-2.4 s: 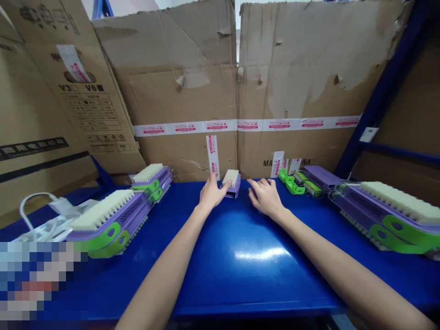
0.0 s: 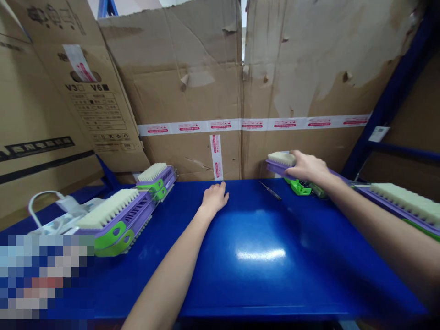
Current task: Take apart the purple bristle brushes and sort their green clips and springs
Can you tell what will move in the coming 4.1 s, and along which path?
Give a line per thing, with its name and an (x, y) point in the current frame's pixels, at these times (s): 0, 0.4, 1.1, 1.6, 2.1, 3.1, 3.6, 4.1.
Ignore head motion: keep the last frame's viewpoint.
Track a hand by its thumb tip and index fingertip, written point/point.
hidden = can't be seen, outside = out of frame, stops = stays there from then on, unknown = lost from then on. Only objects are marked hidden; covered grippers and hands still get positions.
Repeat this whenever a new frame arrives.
purple bristle brush body: (283, 164) (330, 163) (329, 167) (334, 168) stops
purple bristle brush with green trim: (407, 205) (407, 205) (407, 205) (407, 205) (396, 204) (262, 215) (253, 198) (247, 190)
green U-shaped clip: hidden hidden hidden hidden (416, 234) (273, 230) (254, 212) hidden
left hand: (227, 194)/(223, 188) (226, 194)/(224, 189) (227, 194)/(224, 190) (227, 194)/(224, 190) (227, 194)/(225, 190) (225, 191)/(222, 188) (254, 204)/(242, 182) (256, 208)/(242, 178)
right hand: (286, 171)/(290, 156) (330, 163)/(339, 159) (326, 171)/(337, 164) (315, 153)/(327, 144) (345, 188)/(350, 172) (243, 208)/(237, 192) (252, 174)/(257, 180) (262, 172)/(252, 171)

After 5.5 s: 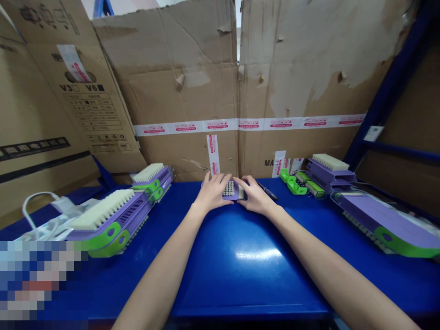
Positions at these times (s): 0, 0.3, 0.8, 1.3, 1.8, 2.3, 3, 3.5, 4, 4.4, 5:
purple bristle brush with green trim: (228, 189) (226, 189) (219, 187) (218, 187) (217, 188) (216, 188) (215, 188) (214, 188) (211, 186) (208, 188) (206, 187)
small screwdriver: (267, 191) (267, 191) (267, 191) (265, 188) (263, 186) (258, 176) (249, 184) (246, 187) (241, 187) (240, 187) hidden
left hand: (232, 200)/(231, 176) (232, 200)/(231, 182) (223, 194)/(226, 178) (227, 199)/(222, 177) (232, 190)/(223, 177) (231, 190)/(226, 178) (232, 189)/(225, 177) (231, 188)/(224, 177) (229, 184)/(224, 178) (232, 183)/(230, 180) (237, 180)/(238, 174)
right hand: (239, 200)/(233, 177) (240, 199)/(231, 176) (242, 198)/(238, 174) (244, 193)/(251, 175) (260, 187)/(262, 184) (260, 177)/(257, 175) (252, 184)/(247, 183) (246, 189)/(242, 183) (244, 189)/(241, 182) (245, 190)/(241, 183) (263, 181)/(267, 176)

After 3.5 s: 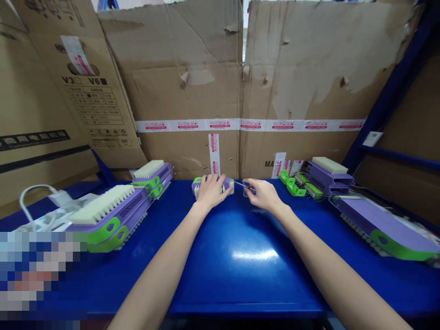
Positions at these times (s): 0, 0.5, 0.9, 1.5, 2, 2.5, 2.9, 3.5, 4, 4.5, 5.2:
clear plastic cap: (246, 191) (246, 191) (246, 191) (246, 191) (246, 191) (246, 191) (246, 191) (244, 187) (241, 214) (289, 203) hidden
small screwdriver: (246, 187) (241, 187) (240, 187) hidden hidden hidden hidden hidden (257, 189) stops
small white sponge head: (232, 187) (229, 187) (230, 187) (236, 181) (238, 180) (243, 178) (252, 179) (245, 189) (245, 219) (293, 206) (320, 207)
left hand: (230, 187)/(224, 177) (229, 183)/(225, 177) (232, 183)/(230, 179) (238, 180)/(238, 174) (241, 177)/(238, 173) (236, 175)/(235, 174) (217, 177)/(214, 177) stops
right hand: (246, 189)/(242, 183) (243, 189)/(241, 182) (244, 190)/(241, 182) (262, 182)/(267, 177) (236, 189)/(237, 173) (242, 182)/(244, 169) (250, 183)/(251, 172) (241, 192)/(244, 188) (252, 226)/(244, 218) (299, 213)/(300, 210) (325, 211)/(327, 215)

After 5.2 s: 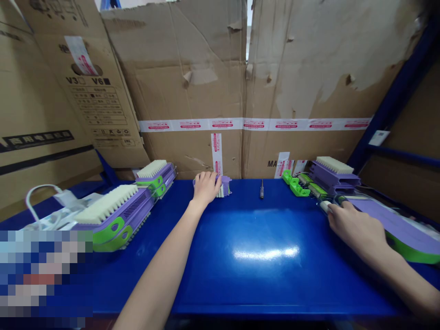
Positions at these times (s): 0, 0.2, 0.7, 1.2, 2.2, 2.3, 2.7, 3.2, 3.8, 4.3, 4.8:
purple bristle brush with green trim: (215, 186) (215, 186) (216, 186) (216, 186) (230, 189) (229, 189) (231, 188) (232, 189) (234, 189) stops
green U-shaped clip: hidden hidden hidden hidden hidden (215, 180) (218, 184) (220, 191) (225, 196) (226, 197) hidden
left hand: (220, 177)/(218, 177) (220, 177)/(218, 177) (220, 177)/(218, 177) (220, 177)/(217, 177) (227, 177)/(225, 172) (223, 178)/(220, 174) (222, 186)/(223, 180) (223, 193)/(223, 179) (225, 200)/(225, 178) (225, 200)/(226, 175) (229, 200)/(227, 179)
right hand: (331, 211)/(332, 216) (335, 210)/(335, 216) (329, 206)/(329, 209) (288, 184)/(293, 186) (239, 195)/(238, 181) (241, 195)/(239, 183) (248, 191)/(245, 181) (260, 188)/(253, 169) (240, 199)/(243, 174) (238, 201)/(239, 171) (241, 198)/(241, 170)

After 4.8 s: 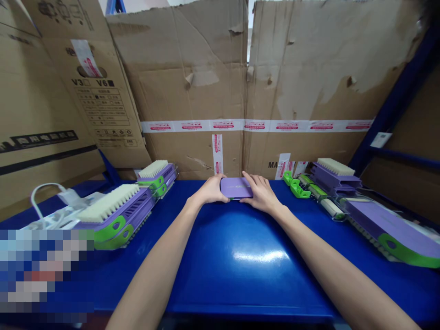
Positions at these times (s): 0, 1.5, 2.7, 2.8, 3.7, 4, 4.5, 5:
purple bristle brush with green trim: (236, 188) (256, 169) (241, 170) (249, 167) (239, 189) (239, 187) (234, 177) (234, 177)
green slider insert: hidden (256, 206) (256, 206) (256, 206) (256, 206) (256, 206) (256, 206) (258, 196)
metal coil spring: hidden hidden (237, 218) (237, 218) (237, 218) (237, 218) (237, 218) (248, 196)
left hand: (229, 201)/(228, 180) (220, 196)/(211, 179) (216, 190)/(204, 176) (216, 190)/(204, 176) (217, 191)/(208, 178) (216, 187)/(212, 172) (241, 197)/(242, 189) (246, 199)/(248, 192)
right hand: (241, 199)/(242, 171) (261, 168)/(266, 167) (245, 180)/(263, 160) (249, 176)/(269, 159) (246, 183)/(254, 172) (251, 190)/(254, 182) (253, 199)/(250, 194) (255, 189)/(252, 184)

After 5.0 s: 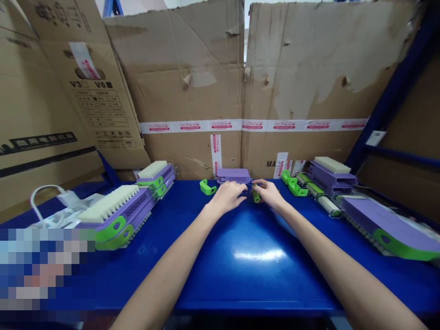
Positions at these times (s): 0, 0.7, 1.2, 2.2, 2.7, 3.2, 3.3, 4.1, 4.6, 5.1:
green slider insert: (256, 194) (267, 171) (313, 189) hidden hidden hidden hidden (326, 198) stops
metal coil spring: (245, 193) (234, 186) (232, 186) (233, 186) (233, 186) (233, 186) (233, 186) (242, 186) (287, 209) (313, 206)
left hand: (245, 197)/(246, 191) (234, 183)/(234, 189) (232, 186)/(232, 190) (231, 185)/(231, 189) (232, 186)/(231, 190) (232, 187)/(231, 190) (233, 188)/(231, 190) (244, 192)/(248, 187) (233, 188)/(233, 179) (212, 181)/(210, 172)
right hand: (254, 188)/(250, 183) (262, 174)/(265, 165) (316, 190)/(320, 180) unknown

